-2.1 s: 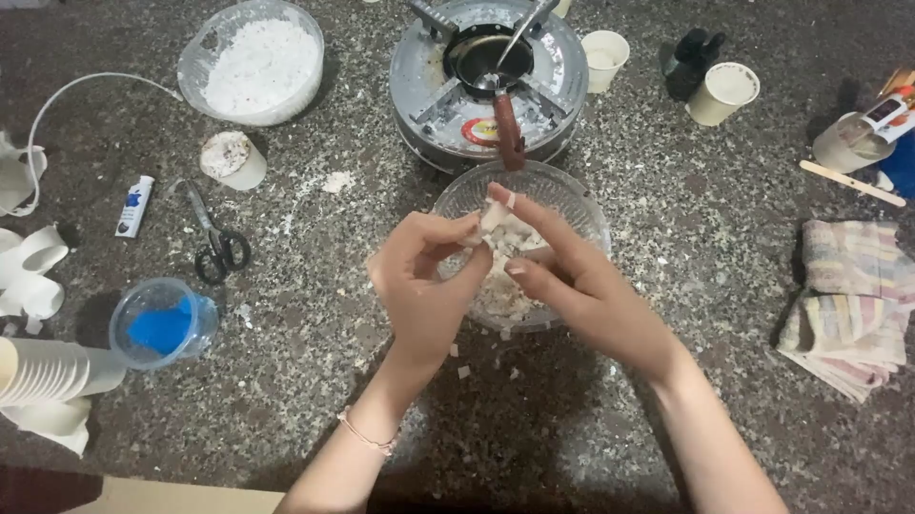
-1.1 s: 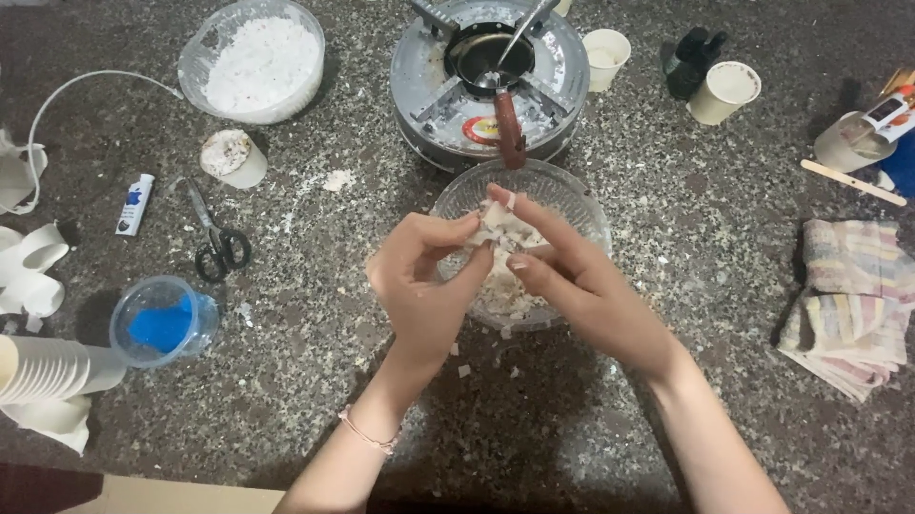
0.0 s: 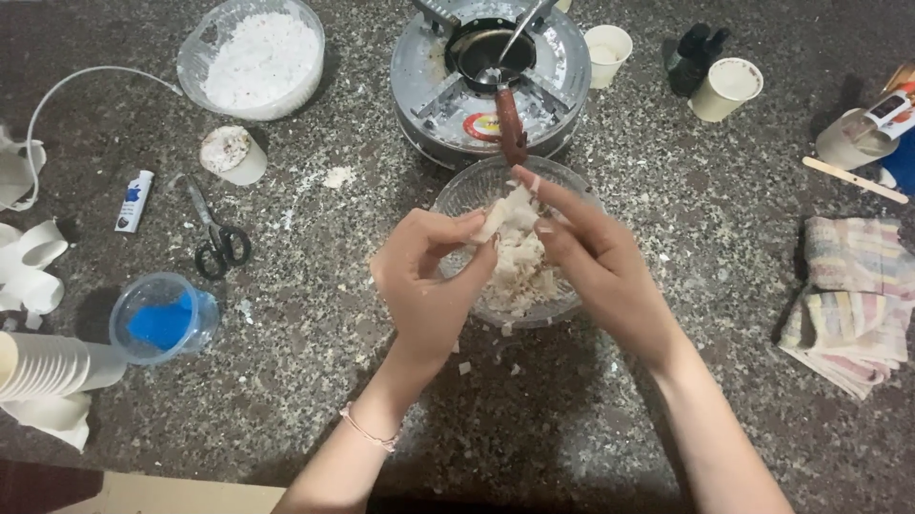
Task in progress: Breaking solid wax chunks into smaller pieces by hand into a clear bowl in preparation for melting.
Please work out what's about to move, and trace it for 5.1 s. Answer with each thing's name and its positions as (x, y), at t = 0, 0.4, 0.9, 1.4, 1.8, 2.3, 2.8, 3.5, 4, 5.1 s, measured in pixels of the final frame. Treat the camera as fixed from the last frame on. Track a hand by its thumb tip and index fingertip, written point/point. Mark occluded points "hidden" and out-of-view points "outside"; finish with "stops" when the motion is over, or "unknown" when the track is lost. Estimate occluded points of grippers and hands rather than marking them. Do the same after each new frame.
small metal blade: (542, 211) (544, 208) (546, 211) (512, 234) (513, 236) (516, 238) (516, 234) (530, 218) (552, 209) hidden
left hand: (489, 234)/(478, 235) (481, 228)/(478, 223) (490, 225)/(477, 198) (490, 238)/(457, 222) (489, 243)/(455, 229) (492, 246)/(457, 233) (490, 242)/(454, 237) (492, 242)/(460, 238) (482, 237)/(452, 233) (483, 223)/(489, 211)
right hand: (542, 227)/(518, 171) (545, 226)/(523, 167) (543, 228)/(528, 160) (517, 255)/(495, 185) (517, 255)/(495, 188) (524, 254)/(498, 188) (519, 254)/(496, 186) (533, 234)/(506, 178) (546, 225)/(533, 171) (553, 215)/(541, 175)

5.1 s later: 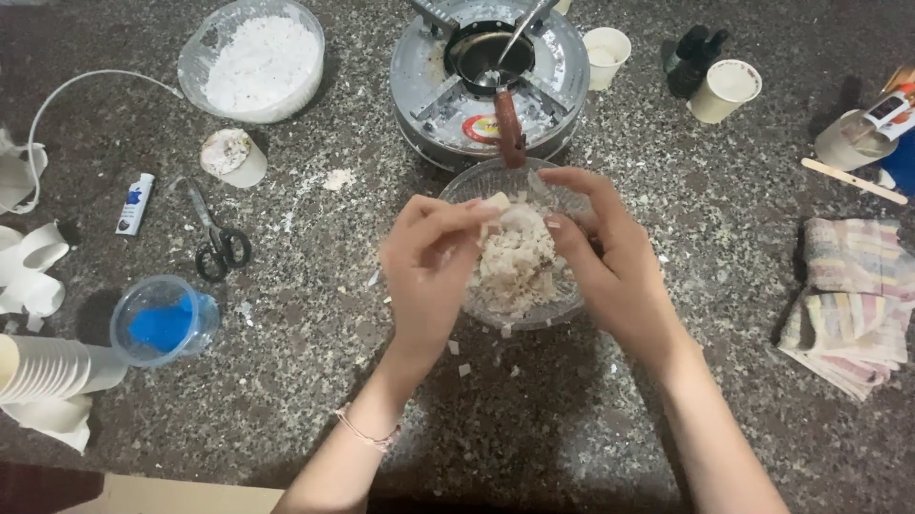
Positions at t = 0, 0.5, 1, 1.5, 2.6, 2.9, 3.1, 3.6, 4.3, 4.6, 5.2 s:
white wax chunk: (492, 207) (497, 201) (503, 209) (505, 206) (508, 208) (510, 210) (508, 207) (508, 206) (506, 205) (510, 205) (512, 212)
small metal blade: hidden hidden (519, 229) (521, 220) (531, 217) (543, 213) (526, 230) (525, 228) (526, 233) (526, 235) (534, 218)
left hand: (482, 226)/(487, 214) (503, 226)/(491, 186) (505, 233)/(492, 215) (509, 231)/(496, 225) (514, 236)/(499, 231) (513, 241)/(499, 233) (514, 235)/(496, 230) (512, 234)/(496, 226) (506, 228)/(496, 214) (511, 233)/(496, 217) (517, 238)/(502, 222)
right hand: (551, 218)/(540, 179) (536, 232)/(521, 173) (522, 242)/(504, 175) (527, 240)/(507, 174) (533, 238)/(508, 186) (543, 226)/(518, 180) (540, 247)/(510, 180) (532, 244)/(510, 180) (538, 244)/(516, 177) (530, 245)/(508, 175) (532, 234)/(508, 181)

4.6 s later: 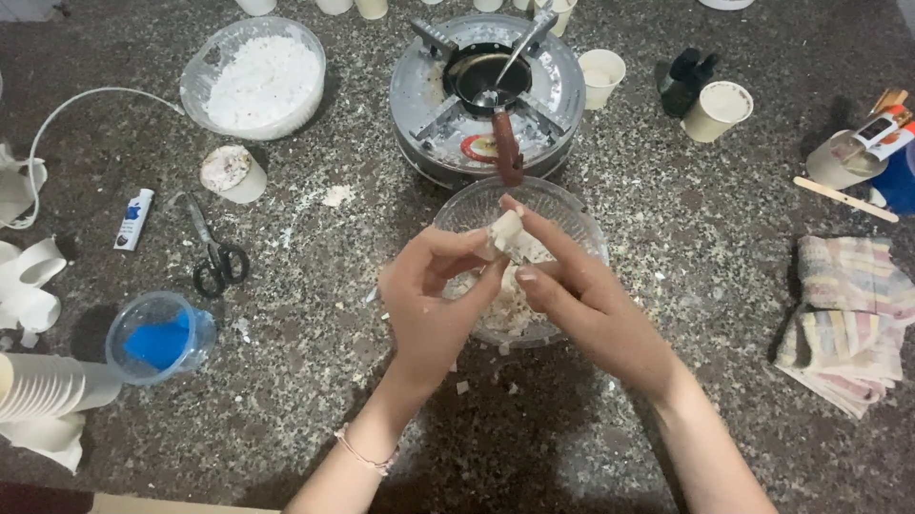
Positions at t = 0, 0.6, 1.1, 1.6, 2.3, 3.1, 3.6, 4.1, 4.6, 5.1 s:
white wax chunk: (503, 231) (505, 238) (502, 237) (504, 236) (500, 237) (499, 246) (502, 247) (501, 248) (512, 251) (504, 250)
small metal blade: (519, 261) (527, 244) (520, 257) (536, 231) (515, 261) (521, 266) (524, 261) (526, 273) (537, 244) (524, 267)
left hand: (505, 259)/(489, 244) (511, 264)/(495, 248) (498, 258)/(488, 253) (500, 254)/(492, 253) (498, 260)/(494, 259) (506, 266)/(502, 265) (505, 271)/(504, 266) (505, 270)/(501, 270) (514, 279)/(511, 271) (509, 272)/(505, 273)
right hand: (523, 273)/(502, 200) (525, 260)/(501, 206) (524, 274)/(498, 207) (541, 250)/(519, 197) (526, 278)/(499, 210) (536, 277)/(506, 218) (537, 275)/(506, 223) (540, 288)/(504, 224) (552, 265)/(522, 240) (540, 285)/(507, 222)

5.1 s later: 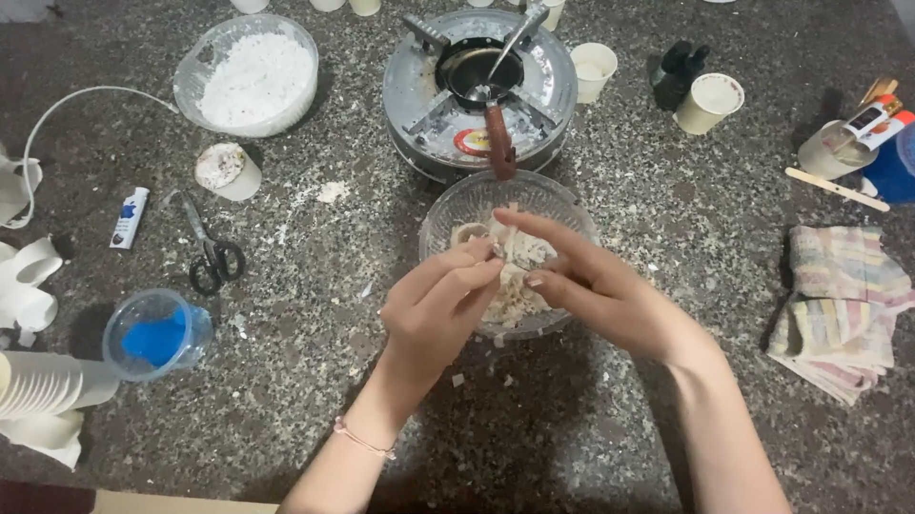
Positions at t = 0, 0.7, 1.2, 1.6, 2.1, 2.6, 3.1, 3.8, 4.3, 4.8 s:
small metal blade: (518, 263) (515, 262) (529, 244) (513, 264) (528, 250) (527, 245) (514, 268) (524, 262) (533, 251) (514, 270)

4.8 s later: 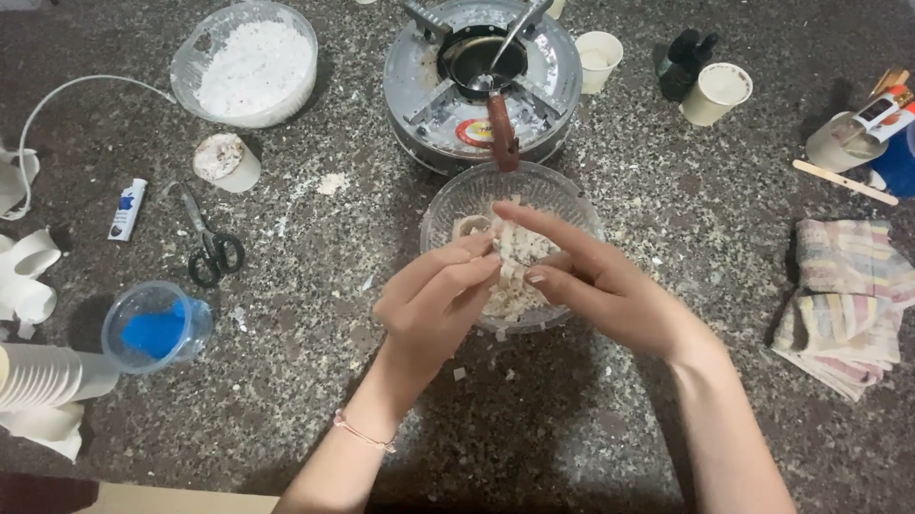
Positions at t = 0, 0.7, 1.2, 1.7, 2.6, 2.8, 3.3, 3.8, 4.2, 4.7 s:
white wax chunk: (496, 246) (497, 247) (505, 247) (500, 247) (497, 248) (499, 249) (501, 231) (496, 232) (497, 222) (495, 223)
small metal blade: (516, 264) (519, 261) (530, 240) (528, 256) (522, 266) (528, 256) (543, 226) (554, 226) (514, 250) (547, 222)
left hand: (504, 265)/(497, 261) (505, 265)/(500, 263) (511, 269)/(504, 266) (510, 268)/(500, 265) (504, 268)/(497, 266) (509, 272)/(498, 267) (502, 255)/(495, 250) (503, 236)/(503, 219) (493, 243)/(479, 226) (491, 242)/(483, 228)
right hand: (531, 278)/(499, 210) (534, 279)/(500, 213) (542, 266)/(507, 216) (533, 272)/(498, 219) (534, 276)/(497, 214) (533, 270)/(497, 217) (544, 244)/(516, 190) (549, 243)/(527, 172) (522, 266)/(497, 200) (548, 244)/(527, 169)

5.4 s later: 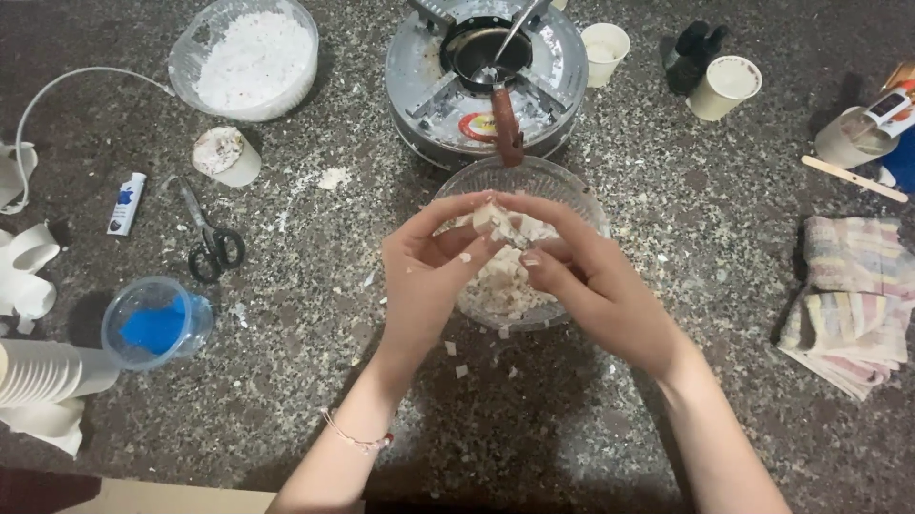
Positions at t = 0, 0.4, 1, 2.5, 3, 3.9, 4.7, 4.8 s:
white wax chunk: (489, 220) (493, 222) (492, 224) (492, 227) (494, 230) (497, 236) stops
small metal blade: (518, 241) (529, 235) (529, 245) (529, 256) (531, 244) (533, 248) (528, 264) (529, 264)
left hand: (505, 235)/(497, 199) (508, 242)/(495, 205) (505, 247)/(495, 210) (505, 248)/(492, 222) (510, 252)/(496, 225) (515, 263)/(496, 236) stops
right hand: (524, 259)/(494, 202) (541, 255)/(510, 219) (537, 260)/(501, 215) (545, 272)/(502, 228) (544, 259)/(509, 235) (546, 267)/(516, 248) (542, 279)/(507, 242) (541, 282)/(506, 245)

